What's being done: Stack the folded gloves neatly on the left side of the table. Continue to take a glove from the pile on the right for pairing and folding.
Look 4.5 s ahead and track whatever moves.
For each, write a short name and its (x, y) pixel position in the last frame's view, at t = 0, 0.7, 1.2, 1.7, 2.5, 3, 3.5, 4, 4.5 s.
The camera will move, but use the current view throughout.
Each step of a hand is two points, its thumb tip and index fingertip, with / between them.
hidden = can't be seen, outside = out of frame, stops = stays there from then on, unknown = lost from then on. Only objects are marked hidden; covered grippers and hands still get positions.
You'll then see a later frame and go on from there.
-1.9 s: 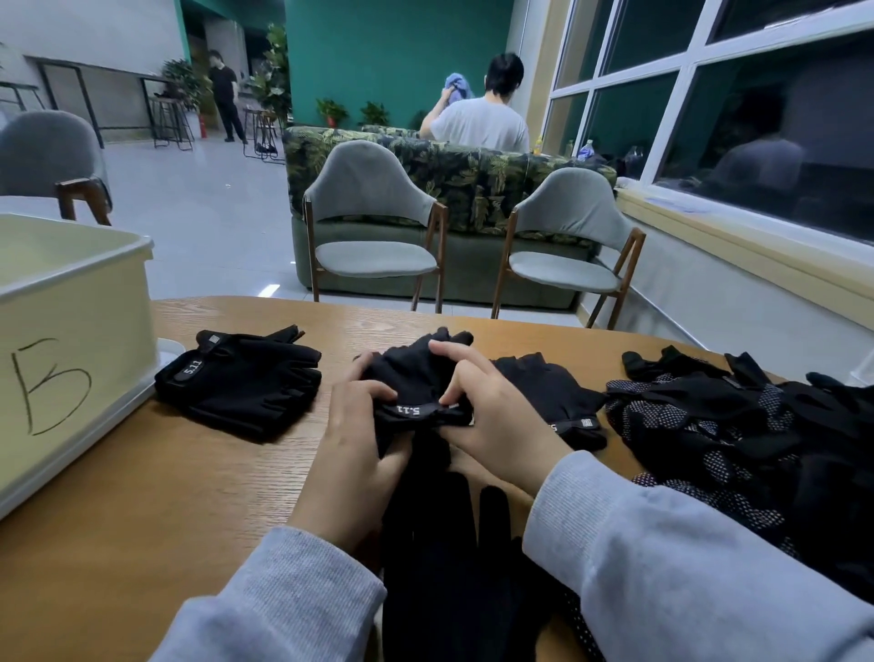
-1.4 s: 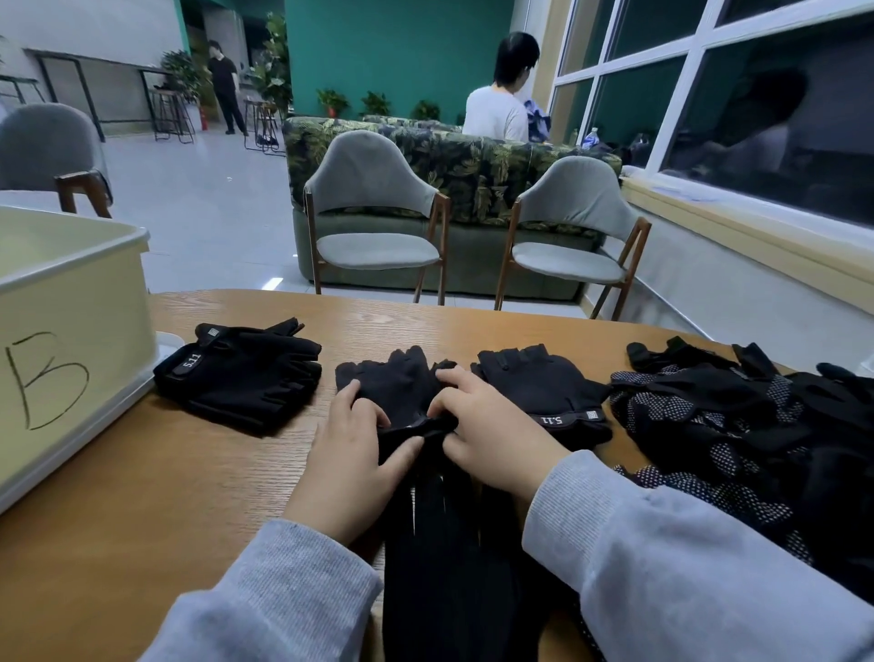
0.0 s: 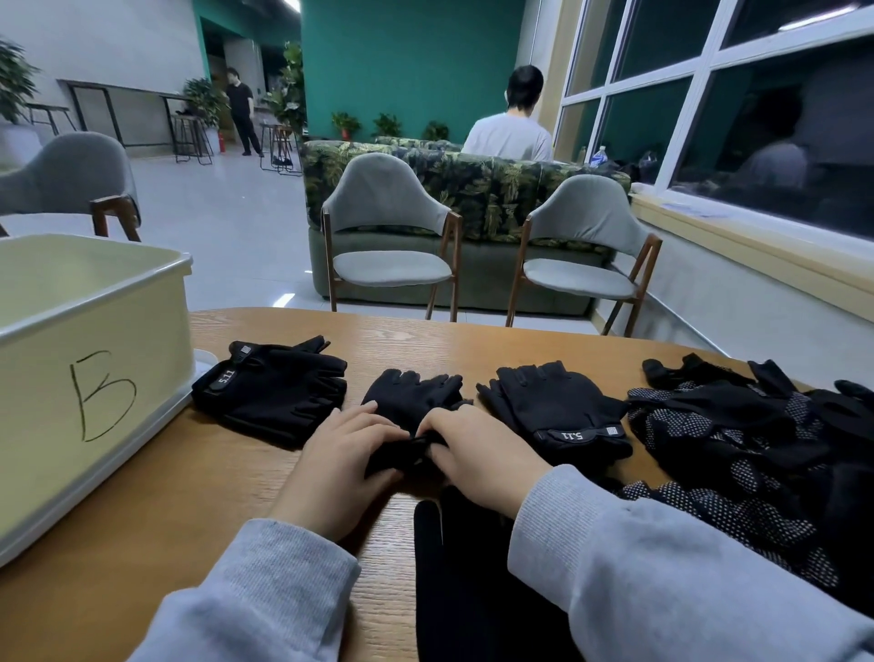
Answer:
pair of black fingerless gloves: (407, 410) (340, 377) (299, 361) (279, 390) (294, 385) (277, 376) stops
stack of black fingerless gloves: (270, 390) (306, 414) (274, 409) (271, 447) (291, 444) (257, 409) stops
left hand: (397, 474)/(407, 437) (288, 376)/(261, 368) (241, 356)/(242, 322) (234, 364)/(229, 339) (290, 380)/(294, 336) (355, 408)/(349, 353) (485, 492)/(458, 406) (547, 565)/(537, 475) (553, 574)/(534, 471)
right hand: (426, 430)/(411, 419) (371, 382)/(386, 353) (318, 335)/(339, 297) (296, 364)/(312, 338) (307, 388)/(310, 357) (395, 402)/(405, 322) (572, 471)/(607, 358) (693, 437)/(712, 387) (743, 425)/(731, 432)

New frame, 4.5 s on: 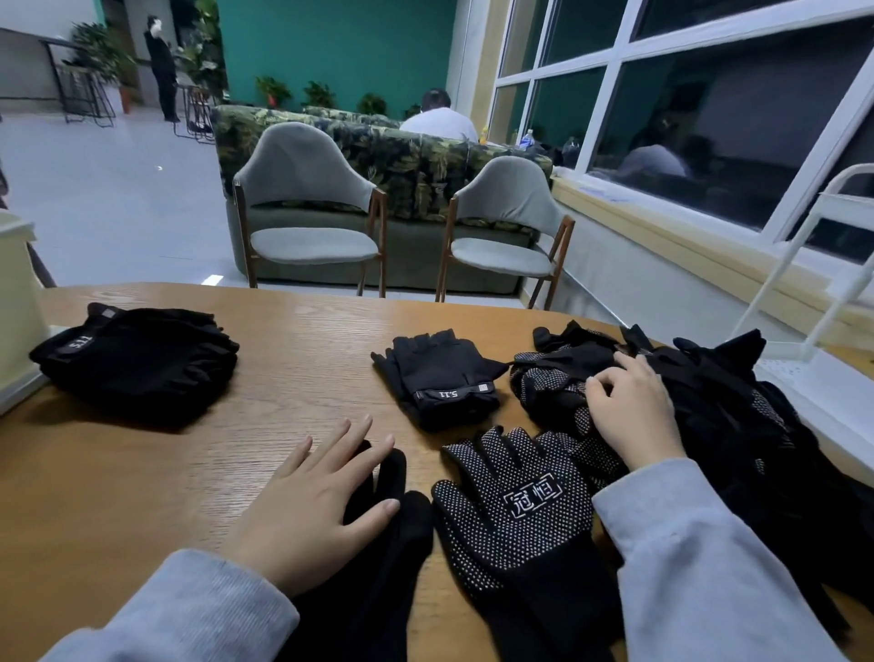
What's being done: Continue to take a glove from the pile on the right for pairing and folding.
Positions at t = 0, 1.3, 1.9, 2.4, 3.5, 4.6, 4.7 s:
black dotted knit glove: (587, 369) (577, 360) (560, 390) (551, 463) (439, 474) (385, 522) (387, 522)
left hand: (387, 507)/(400, 425) (383, 501)/(397, 435) (409, 480)/(429, 438) (546, 442)/(549, 422) (377, 498)/(389, 483) (382, 500)/(385, 488) (381, 502)/(385, 499)
right hand: (592, 376)/(586, 384) (596, 370)/(603, 339) (586, 345)/(581, 323) (560, 426)/(554, 413) (465, 453)/(448, 421) (403, 506)/(396, 465) (400, 512)/(396, 470)

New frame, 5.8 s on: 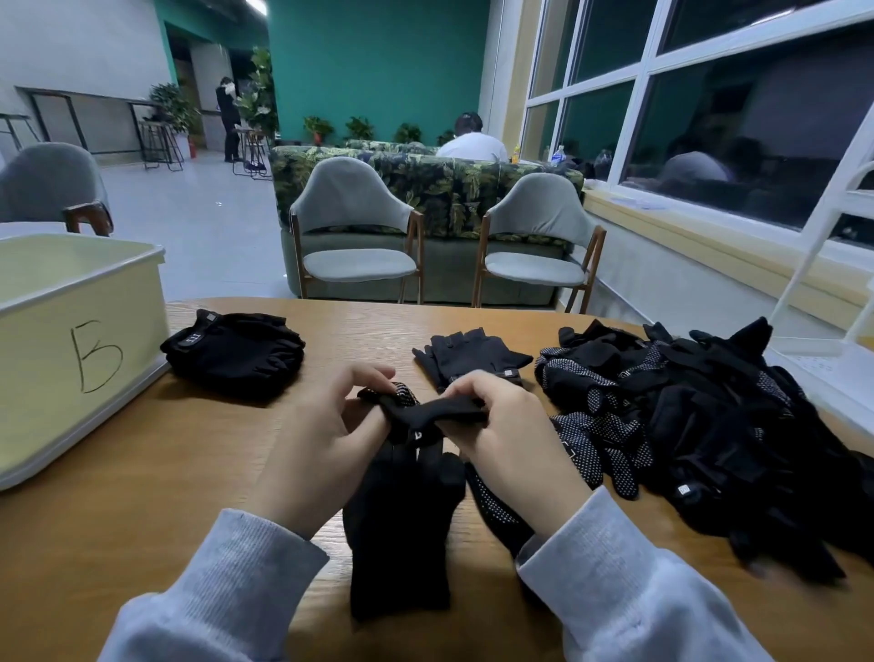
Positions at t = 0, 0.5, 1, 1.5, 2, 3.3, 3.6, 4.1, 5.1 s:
black dotted knit glove: (417, 414) (409, 443) (398, 495) (395, 500) (374, 533) (377, 527) (379, 526) (381, 528) (396, 531)
left hand: (387, 404)/(395, 395) (384, 499)/(406, 473) (349, 561)/(389, 575) (380, 623)/(388, 585) (360, 622)/(379, 590) (354, 444)/(358, 419) (368, 480)/(368, 450) (371, 471)/(374, 427) (387, 546)/(407, 469)
right hand: (432, 414)/(437, 403) (445, 478)/(435, 472) (441, 539)/(430, 539) (440, 536)/(416, 529) (452, 525)/(401, 527) (403, 449)/(392, 414) (381, 459)/(375, 436) (386, 456)/(387, 428) (432, 501)/(423, 471)

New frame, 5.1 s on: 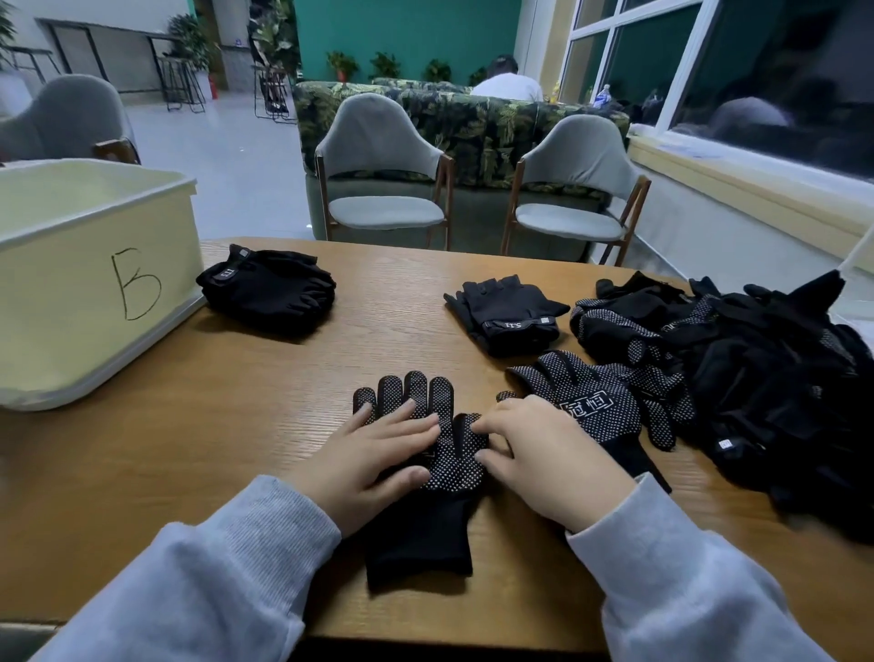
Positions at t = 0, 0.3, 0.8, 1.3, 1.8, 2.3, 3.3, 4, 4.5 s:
black dotted knit glove: (430, 464) (429, 461) (416, 453) (413, 460) (417, 462) (412, 416) (430, 420) (367, 429) (365, 425)
left hand: (426, 475)/(442, 407) (427, 520)/(446, 452) (426, 554)/(444, 487) (413, 575)/(414, 530) (391, 529)/(375, 489) (354, 476)/(402, 446) (417, 451)/(425, 430) (297, 432)/(332, 419) (331, 424)/(351, 395)
right hand: (466, 439)/(457, 411) (467, 434)/(463, 424) (465, 481)/(455, 454) (473, 549)/(471, 548) (468, 523)/(451, 514) (454, 449)/(436, 428) (459, 423)/(467, 390) (403, 454)/(395, 431) (379, 414)/(381, 381)

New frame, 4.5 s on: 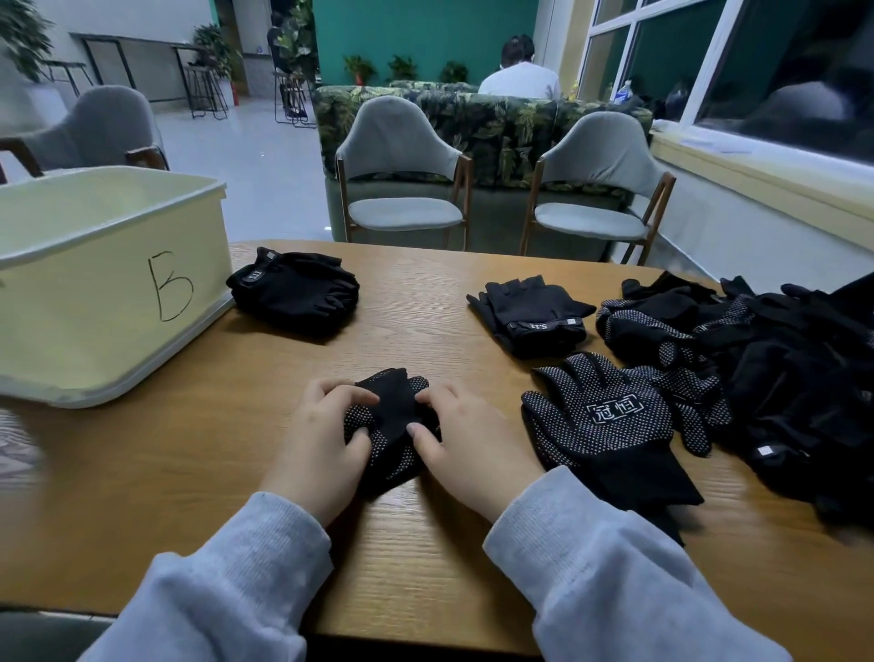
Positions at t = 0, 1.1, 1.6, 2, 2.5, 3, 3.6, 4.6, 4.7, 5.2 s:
black dotted knit glove: (389, 426) (212, 381) (210, 361) (193, 377) stops
black dotted knit glove: hidden hidden hidden hidden hidden (644, 330) (642, 325) (662, 283) (650, 280) (508, 323)
left hand: (359, 424)/(378, 396) (142, 384)/(206, 352) (244, 390)/(261, 356) (284, 383)/(292, 344) (465, 383)/(463, 328) (503, 416)/(502, 363) (501, 415)/(501, 370) (502, 418)/(504, 374) (503, 418)/(505, 372) (500, 402)/(488, 336)
right hand: (406, 415)/(408, 382) (395, 430)/(394, 401) (396, 430)/(394, 400) (402, 425)/(399, 390) (489, 414)/(519, 346) (617, 391)/(641, 341) (630, 340)/(639, 322) (694, 294)/(705, 256) (686, 285)/(694, 245) (534, 339)/(536, 291)

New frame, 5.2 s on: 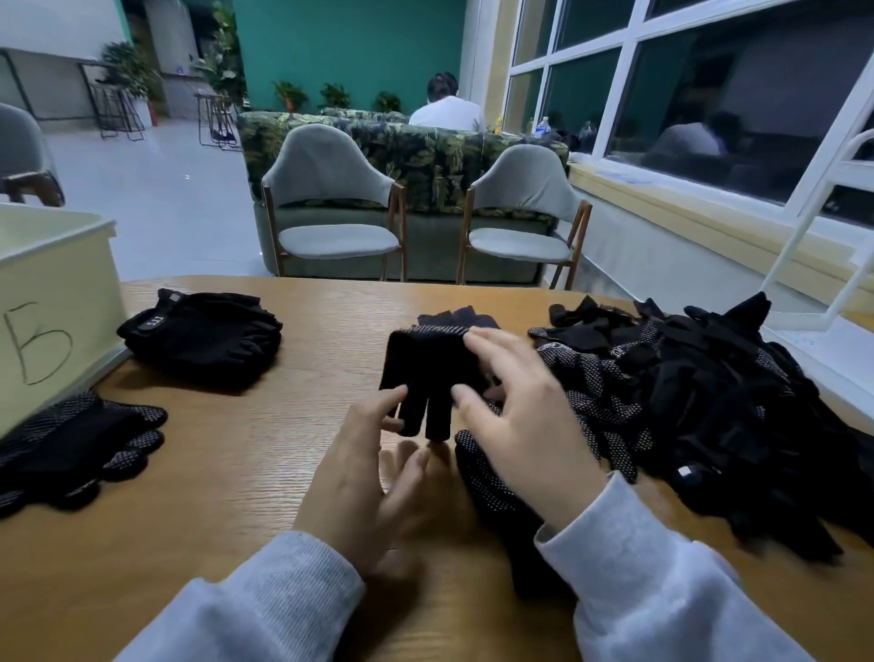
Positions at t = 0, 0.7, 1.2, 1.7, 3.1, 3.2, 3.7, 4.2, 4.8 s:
black dotted knit glove: (430, 369) (380, 456) (381, 433) (377, 354) (375, 524) (376, 531) (385, 547) stops
black dotted glove with white logo: (492, 485) (492, 485) (492, 485) (492, 485) (492, 485) (492, 485) (492, 485) (555, 470) (553, 495)
left hand: (427, 453)/(410, 383) (376, 465)/(397, 426) (372, 436)/(374, 436) (351, 352)/(358, 343) (388, 575)/(410, 516) (392, 578)/(414, 527) (396, 589)/(392, 561) (400, 596)/(418, 589) (490, 536)/(508, 479)
right hand: (457, 384)/(459, 332) (401, 454)/(369, 417) (416, 418)/(409, 399) (403, 357)/(410, 348) (436, 539)/(429, 534) (472, 521)/(462, 518) (567, 541)/(528, 495) (608, 530)/(546, 478) (561, 515)/(545, 493)

